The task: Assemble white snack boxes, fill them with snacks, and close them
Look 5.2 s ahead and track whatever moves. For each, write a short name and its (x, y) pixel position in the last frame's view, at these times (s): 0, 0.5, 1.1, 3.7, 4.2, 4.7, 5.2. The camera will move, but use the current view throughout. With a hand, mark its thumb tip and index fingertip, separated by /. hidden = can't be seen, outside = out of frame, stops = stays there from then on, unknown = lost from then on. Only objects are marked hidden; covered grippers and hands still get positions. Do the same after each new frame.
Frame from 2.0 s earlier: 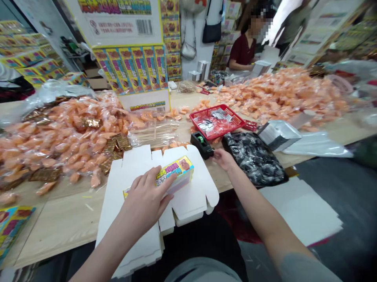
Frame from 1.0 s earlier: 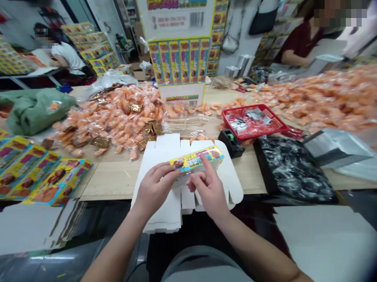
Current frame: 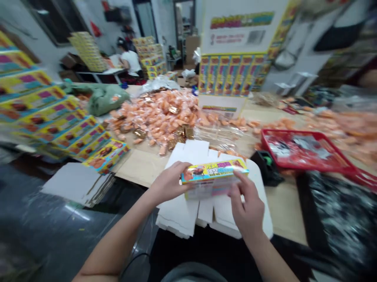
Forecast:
colorful printed snack box: (214, 177) (97, 150) stops
colorful snack box with white inside: (212, 200) (212, 200) (204, 187) (197, 207) (230, 199) (222, 196) (229, 187)
left hand: (189, 182)/(190, 163) (94, 161)/(90, 153) (150, 167)/(154, 180) unknown
right hand: (221, 187)/(219, 173) (169, 228)/(172, 205) (179, 199)/(181, 205) (225, 151)/(215, 156) unknown

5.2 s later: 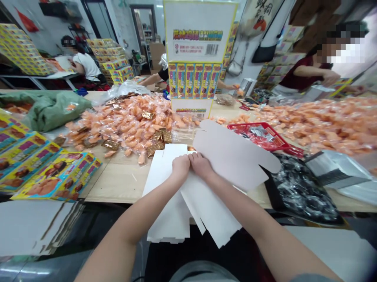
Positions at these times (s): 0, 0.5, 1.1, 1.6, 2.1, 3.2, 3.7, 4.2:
colorful snack box with white inside: (212, 180) (211, 178) (206, 178) (206, 174) (201, 172) (168, 176) (194, 170) (198, 174)
wrapped wooden skewer: hidden hidden hidden hidden hidden (190, 137) (197, 169) (201, 180)
left hand: (188, 161)/(185, 160) (190, 206)/(200, 186) (194, 233)/(199, 199) (191, 189)/(185, 179) (192, 196)/(191, 200) (179, 205)/(187, 196) (213, 200)/(214, 197) (196, 200)/(203, 199)
right hand: (194, 159)/(191, 158) (213, 196)/(210, 184) (225, 180)/(216, 191) (218, 191)/(217, 184) (210, 204)/(205, 204) (191, 134)/(192, 135) (223, 184)/(215, 177) (297, 154)/(296, 150)

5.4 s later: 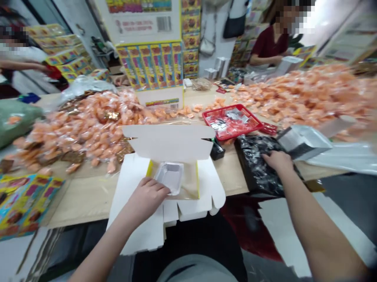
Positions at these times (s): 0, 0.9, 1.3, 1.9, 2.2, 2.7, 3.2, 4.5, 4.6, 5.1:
gold-brown foil packet: hidden hidden (117, 158) (121, 156) (159, 182) (166, 182) stops
wrapped orange drumstick candy: hidden hidden (98, 165) (118, 179) (135, 190) (139, 179) (159, 176) hidden hidden (156, 179)
left hand: (166, 194)/(169, 194) (150, 187)/(149, 177) (110, 163)/(102, 162) (116, 151)/(111, 147) (141, 186)/(131, 184) (129, 175)/(131, 170) (135, 184)/(136, 180) (164, 114)/(171, 110) (164, 115)/(169, 112) (151, 116)/(147, 114)
right hand: (262, 153)/(268, 155) (184, 184)/(184, 185) (185, 185)/(180, 181) (185, 182)/(180, 179) (153, 174)/(153, 162) (150, 173)/(152, 166) (161, 168)/(158, 167) (188, 130)/(185, 129) (192, 132)/(188, 131) (184, 125)/(183, 127)

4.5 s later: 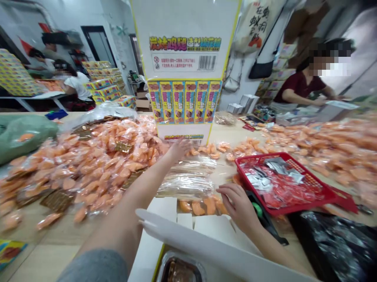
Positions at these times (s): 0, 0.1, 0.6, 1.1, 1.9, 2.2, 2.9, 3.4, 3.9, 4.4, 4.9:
colorful snack box with white inside: (203, 262) (203, 262) (203, 262) (203, 262) (203, 262) outside outside outside outside outside outside
wrapped orange candy: hidden hidden (163, 152) outside outside outside stops
wrapped orange candy: hidden hidden hidden (216, 197) outside outside outside outside stops
small silver and red sachets: hidden hidden hidden hidden hidden hidden hidden hidden (274, 184) outside outside
left hand: (183, 153)/(193, 149) (183, 153)/(190, 151) (169, 158)/(164, 155) outside/(151, 271) outside outside outside outside/(129, 276) outside outside (146, 248)/(143, 230)
right hand: (222, 194)/(217, 191) (229, 199)/(222, 197) (214, 179)/(210, 180) (218, 206)/(217, 199) (336, 276)/(311, 252) outside outside (288, 204)/(283, 201) (272, 184)/(274, 186) outside outside/(266, 264)

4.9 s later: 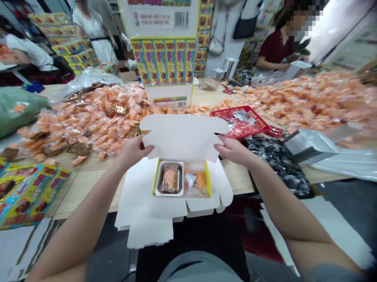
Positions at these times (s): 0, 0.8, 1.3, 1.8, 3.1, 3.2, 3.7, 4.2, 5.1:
colorful snack box with white inside: (183, 170) (184, 189) (183, 169) (181, 165) (179, 165) (179, 168) (184, 167) (186, 168) (182, 167)
left hand: (152, 146)/(149, 143) (159, 204)/(162, 179) (162, 176)/(159, 161) (166, 171)/(159, 159) (187, 174)/(175, 160) (192, 177)/(187, 153) (184, 168)/(204, 154) (186, 169)/(202, 155) (194, 172)/(203, 161)
right hand: (216, 145)/(212, 144) (208, 204)/(204, 184) (211, 169)/(205, 155) (206, 142)/(206, 147) (189, 154)/(191, 148) (186, 156)/(186, 143) (231, 141)/(230, 145) (230, 149)/(229, 151) (204, 166)/(206, 148)

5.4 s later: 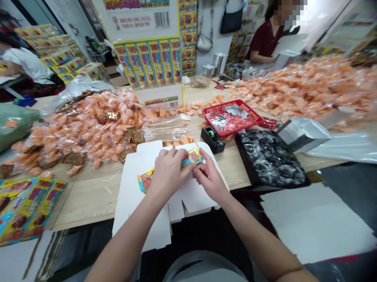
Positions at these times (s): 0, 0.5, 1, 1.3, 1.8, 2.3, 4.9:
colorful snack box with white inside: (176, 168) (175, 169) (177, 166) (176, 166) (169, 168) (175, 167) outside
flat printed box blank with white back: (171, 204) (171, 204) (171, 204) (171, 204) (171, 204) (171, 204) (163, 186)
left hand: (193, 165)/(187, 158) (165, 180)/(164, 158) (167, 175)/(164, 164) (156, 184)/(163, 177) (157, 190)/(161, 176) (165, 178)/(161, 167) unknown
right hand: (195, 171)/(199, 150) (219, 134)/(220, 137) (223, 146)/(222, 148) (212, 162)/(209, 155) (165, 178)/(170, 157) (168, 187)/(167, 165) (160, 156)/(163, 162)

